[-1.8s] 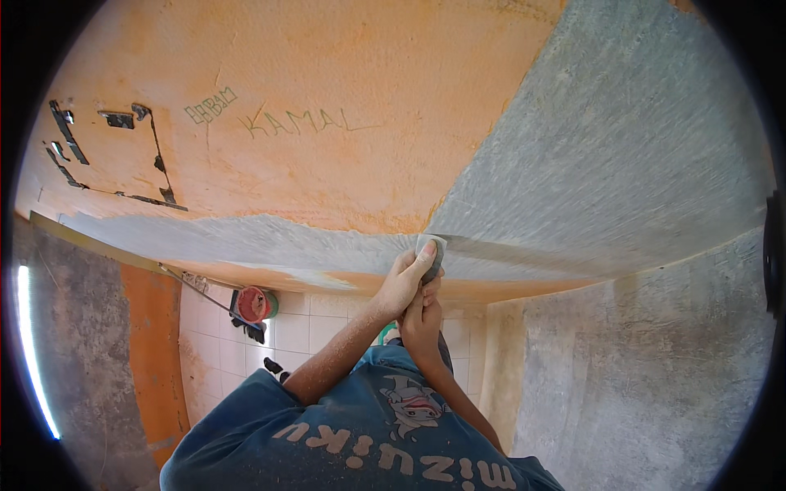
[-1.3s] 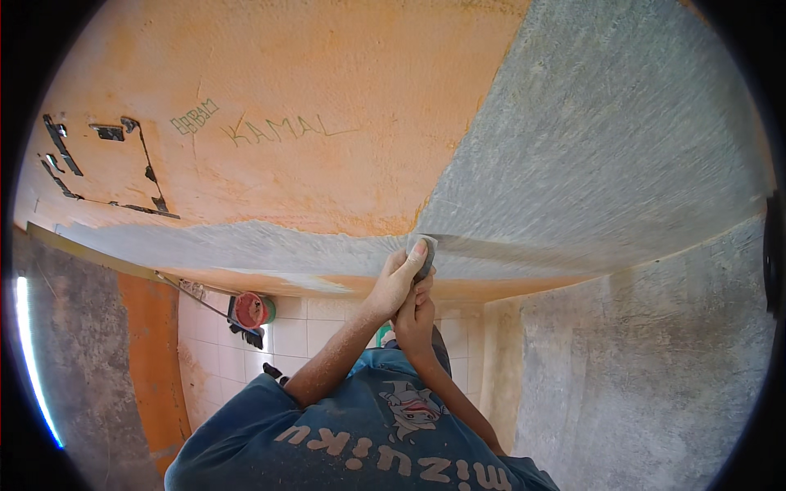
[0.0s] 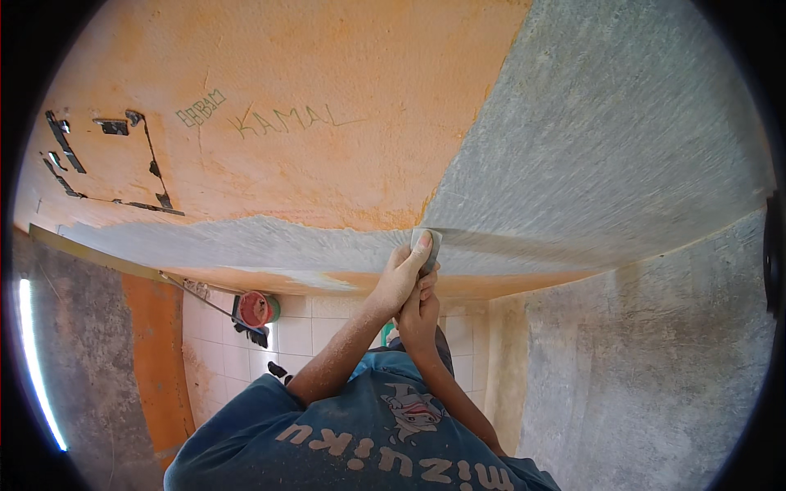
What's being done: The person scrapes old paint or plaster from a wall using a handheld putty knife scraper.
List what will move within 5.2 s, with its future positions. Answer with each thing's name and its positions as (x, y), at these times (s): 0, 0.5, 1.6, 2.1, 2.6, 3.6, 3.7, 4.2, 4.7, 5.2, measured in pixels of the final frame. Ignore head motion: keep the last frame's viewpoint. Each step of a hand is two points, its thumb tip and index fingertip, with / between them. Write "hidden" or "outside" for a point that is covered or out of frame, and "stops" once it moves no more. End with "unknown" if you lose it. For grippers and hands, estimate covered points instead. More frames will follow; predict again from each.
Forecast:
left hand: (427, 235)/(430, 260) (426, 230)/(432, 262) (424, 234)/(439, 260) (416, 288)/(431, 282) (427, 286)/(432, 284) (419, 284)/(429, 290) (419, 283)/(428, 290) (422, 282)/(430, 285) (425, 240)/(443, 263) (429, 238)/(439, 269)

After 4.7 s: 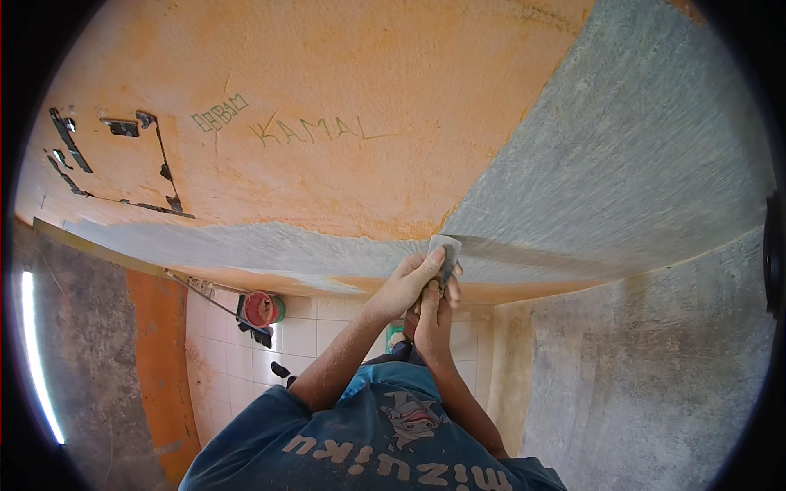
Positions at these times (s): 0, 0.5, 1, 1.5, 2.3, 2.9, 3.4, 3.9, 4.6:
left hand: (439, 250)/(456, 273) (443, 249)/(452, 279) (440, 245)/(450, 279) (439, 242)/(449, 277) (445, 239)/(453, 274) (447, 240)/(456, 275) (445, 241)/(451, 278) (448, 238)/(455, 274) (451, 232)/(458, 270)
right hand: (432, 286)/(415, 302) (436, 288)/(415, 302) (431, 288)/(414, 291) (431, 285)/(410, 299) (430, 286)/(414, 293) (434, 283)/(416, 285) (433, 283)/(413, 299) (433, 280)/(412, 299) (434, 278)/(414, 287)

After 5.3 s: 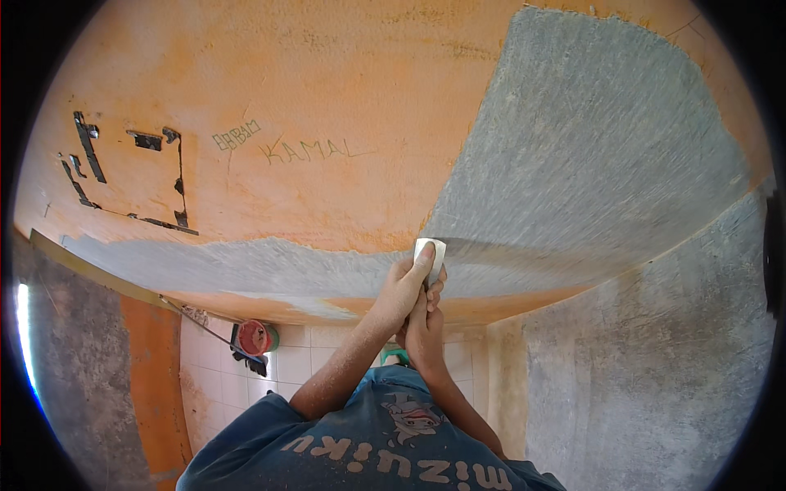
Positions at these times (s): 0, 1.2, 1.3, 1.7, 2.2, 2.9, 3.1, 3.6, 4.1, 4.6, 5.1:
metal putty knife with pale handle: (425, 282) (431, 272) (430, 278) (433, 272) (433, 272) (435, 265) (433, 277) (453, 278) (436, 278) stops
left hand: (431, 242)/(441, 276) (437, 232)/(451, 269) (437, 236)/(451, 274) (435, 232)/(450, 270) (434, 232)/(451, 268) (435, 217)/(456, 257) (433, 226)/(455, 265) (449, 243)/(476, 259) (452, 234)/(454, 270) (450, 233)/(448, 267) (448, 227)/(452, 263)
right hand: (421, 289)/(403, 299) (429, 288)/(406, 297) (432, 287)/(409, 292) (428, 288)/(408, 301) (426, 285)/(409, 302) (429, 287)/(414, 303) (433, 297)/(416, 308) (436, 296)/(434, 289) (429, 299)/(417, 316) (419, 302)/(414, 318) (427, 291)/(419, 314)

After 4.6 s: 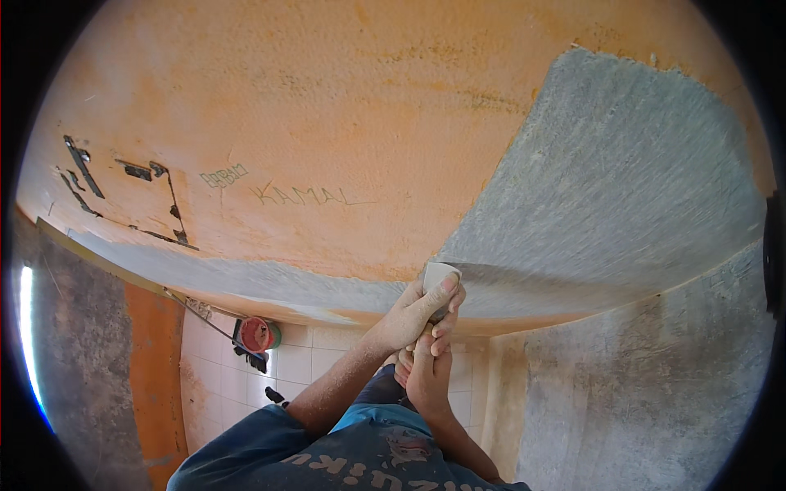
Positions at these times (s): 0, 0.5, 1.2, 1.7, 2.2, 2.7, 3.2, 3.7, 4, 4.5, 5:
metal putty knife with pale handle: (434, 313) (437, 309) (448, 302) (452, 302) (455, 302) (453, 300) (457, 305) (458, 303) (461, 304) (463, 305) (454, 304)
left hand: (456, 272)/(452, 304) (455, 266)/(456, 302) (470, 254)/(471, 293) (476, 249)/(476, 287) (479, 246)/(478, 288) (485, 245)/(482, 288) (495, 252)/(489, 290) (492, 247)/(489, 280) (501, 251)/(496, 284) (495, 235)/(488, 278) (494, 232)/(487, 280)
right hand: (420, 333)/(414, 349) (429, 325)/(419, 346) (439, 323)/(426, 345) (443, 322)/(428, 339) (446, 319)/(427, 339) (447, 318)/(422, 334) (458, 323)/(431, 341) (446, 340)/(436, 344) (457, 335)/(429, 348) (442, 344)/(424, 355) (433, 342)/(416, 355)

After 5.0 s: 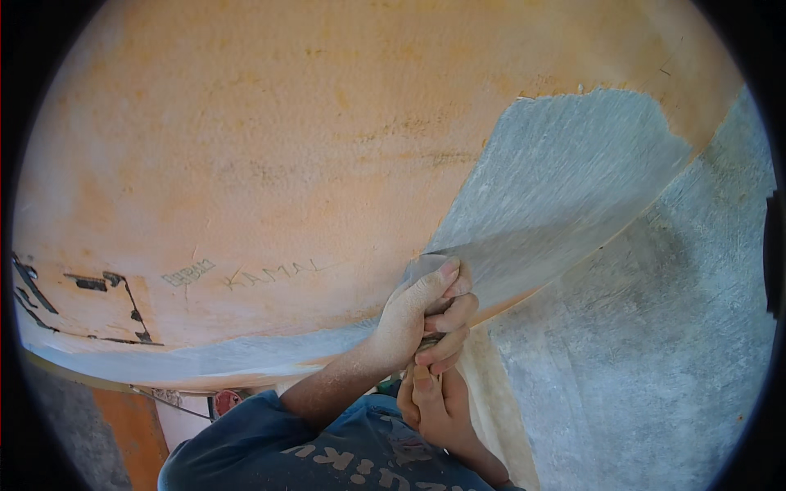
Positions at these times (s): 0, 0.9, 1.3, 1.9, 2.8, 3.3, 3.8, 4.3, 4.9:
metal putty knife with pale handle: (427, 330) (423, 333) (428, 326) (424, 333) (434, 318) (434, 317) (440, 326) (446, 323) (448, 324)
left hand: (445, 259)/(451, 301) (442, 262)/(444, 305) (448, 258)/(450, 301) (436, 257)/(440, 295) (443, 267)/(459, 295) (443, 269)/(457, 301) (454, 277)/(470, 310) (463, 275)/(481, 308) (461, 274)/(474, 301)
right hand: (419, 368)/(408, 385) (414, 369)/(402, 377) (421, 369)/(406, 374) (420, 364)/(405, 372) (436, 342)/(423, 349) (434, 346)/(420, 354) (429, 358)/(417, 360) (439, 358)/(426, 357) (446, 353)/(425, 345)

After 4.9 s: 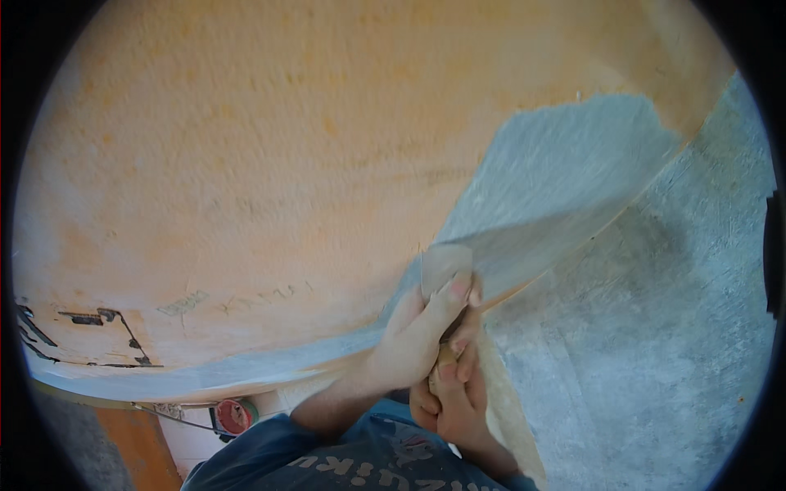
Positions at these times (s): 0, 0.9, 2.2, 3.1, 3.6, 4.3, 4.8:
metal putty knife with pale handle: (446, 328) (445, 336) (457, 307) (462, 318) (465, 312) (453, 323) (457, 312)
left hand: (457, 278)/(471, 303) (460, 271)/(474, 298) (450, 259)/(483, 289) (479, 245)/(494, 284) (482, 242)/(504, 272) (477, 254)/(493, 280) (480, 239)/(496, 268)
right hand: (446, 357)/(423, 349) (441, 358)/(431, 349) (458, 352)/(444, 353) (449, 368)/(429, 372) (448, 368)/(428, 372) (450, 366)/(426, 365) (447, 357)/(427, 356)

